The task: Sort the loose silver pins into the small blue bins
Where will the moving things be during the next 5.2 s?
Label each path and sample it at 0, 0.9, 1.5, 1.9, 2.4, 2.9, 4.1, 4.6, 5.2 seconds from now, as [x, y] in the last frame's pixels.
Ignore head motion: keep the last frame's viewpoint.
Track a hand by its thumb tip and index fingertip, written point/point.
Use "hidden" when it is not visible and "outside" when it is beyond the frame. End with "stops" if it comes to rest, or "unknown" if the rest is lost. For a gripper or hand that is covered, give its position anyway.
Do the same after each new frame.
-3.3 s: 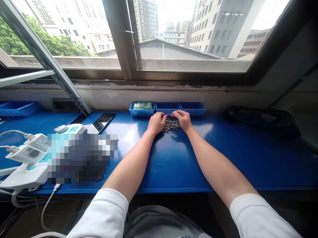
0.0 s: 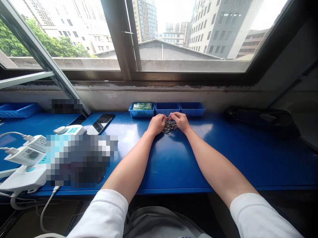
left hand: [166, 118]/[168, 120] [164, 118]/[162, 117] [169, 125]/[168, 119] [165, 122]/[167, 118] [169, 120]/[169, 117] [168, 119]/[169, 121] [163, 119]/[164, 119] stops
right hand: [171, 114]/[170, 118] [179, 115]/[180, 109] [169, 122]/[169, 122] [169, 120]/[169, 121] [171, 117]/[170, 116] [170, 118]/[171, 123] [173, 115]/[176, 108] [172, 121]/[171, 119] [170, 121]/[170, 122]

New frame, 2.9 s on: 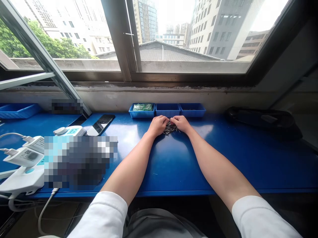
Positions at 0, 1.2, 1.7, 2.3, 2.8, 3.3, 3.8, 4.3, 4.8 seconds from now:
left hand: [168, 120]/[169, 122] [163, 120]/[164, 120] [164, 121]/[165, 120] [164, 121]/[165, 120] [170, 122]/[170, 122] [170, 120]/[170, 121] [167, 118]/[165, 115] stops
right hand: [171, 119]/[171, 124] [173, 116]/[176, 109] [172, 122]/[171, 120] [171, 122]/[171, 123] [171, 117]/[172, 123] [171, 115]/[172, 123] [175, 113]/[174, 116] [183, 114]/[185, 106] [175, 119]/[177, 108]

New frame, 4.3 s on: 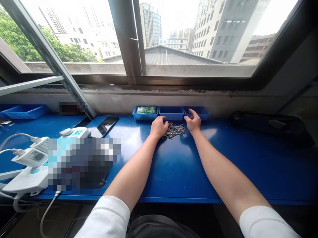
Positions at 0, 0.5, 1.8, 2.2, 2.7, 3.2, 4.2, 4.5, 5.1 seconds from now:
silver pin: hidden hidden hidden [173, 121] [173, 122] [172, 122] [180, 118] hidden hidden
left hand: [167, 121]/[166, 118] [168, 122]/[167, 120] [168, 123]/[169, 122] [172, 123]/[174, 122] [171, 123]/[173, 123] [171, 122]/[173, 122] [168, 123]/[170, 119] [165, 121]/[167, 120] [165, 122]/[167, 121]
right hand: [187, 117]/[189, 109] [179, 122]/[181, 111] [176, 124]/[177, 124] [174, 120]/[175, 126] [174, 122]/[174, 124] [174, 122]/[174, 123] [180, 119]/[178, 119] [175, 128]/[175, 127] [172, 128]/[171, 128]

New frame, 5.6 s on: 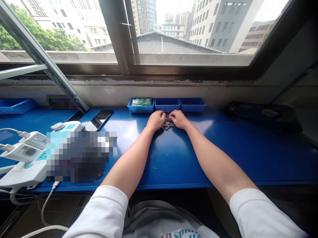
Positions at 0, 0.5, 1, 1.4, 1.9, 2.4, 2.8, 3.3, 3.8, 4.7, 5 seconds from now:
silver pin: hidden hidden [171, 113] [169, 113] [170, 112] [181, 99] hidden hidden hidden hidden hidden
right hand: [170, 117]/[170, 119] [173, 112]/[172, 112] [171, 110]/[175, 109] [170, 112]/[171, 114] [172, 111]/[171, 111] [182, 106]/[183, 100] [180, 110]/[185, 101] [180, 110]/[183, 102] [187, 108]/[195, 100] [166, 115]/[166, 114] [169, 112]/[169, 112]

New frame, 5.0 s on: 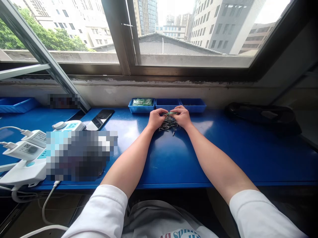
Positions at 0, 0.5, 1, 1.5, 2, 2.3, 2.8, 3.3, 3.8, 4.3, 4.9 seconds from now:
small green plastic bag: [169, 114] [170, 111] [147, 93] [144, 101] stops
left hand: [167, 115]/[168, 113] [166, 112]/[165, 108] [155, 105]/[149, 96] [154, 112]/[144, 104] [162, 113]/[160, 111] [170, 122]/[164, 112] [175, 130]/[169, 116] [176, 129]/[170, 116] [172, 119]/[172, 114] [165, 113]/[167, 114] [165, 111]/[165, 116]
right hand: [169, 113]/[170, 112] [171, 110]/[173, 106] [179, 109]/[178, 109] [178, 114]/[177, 112] [172, 115]/[172, 115] [171, 115]/[168, 114] [171, 118]/[169, 117] [171, 117]/[168, 116] [170, 114]/[170, 114] stops

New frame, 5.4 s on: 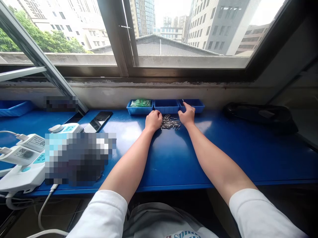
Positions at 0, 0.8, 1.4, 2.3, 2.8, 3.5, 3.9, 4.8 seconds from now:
left hand: [160, 114]/[162, 115] [160, 116]/[162, 116] [160, 117]/[162, 116] [170, 116]/[171, 110] [167, 115]/[170, 112] [167, 114]/[169, 113] [166, 113]/[168, 115] [160, 115]/[161, 114]
right hand: [181, 111]/[183, 102] [176, 117]/[174, 117] [175, 119]/[173, 119] [170, 113]/[171, 115] [168, 113]/[171, 114] [170, 112]/[171, 115] [172, 112]/[171, 113] [177, 112]/[185, 99]

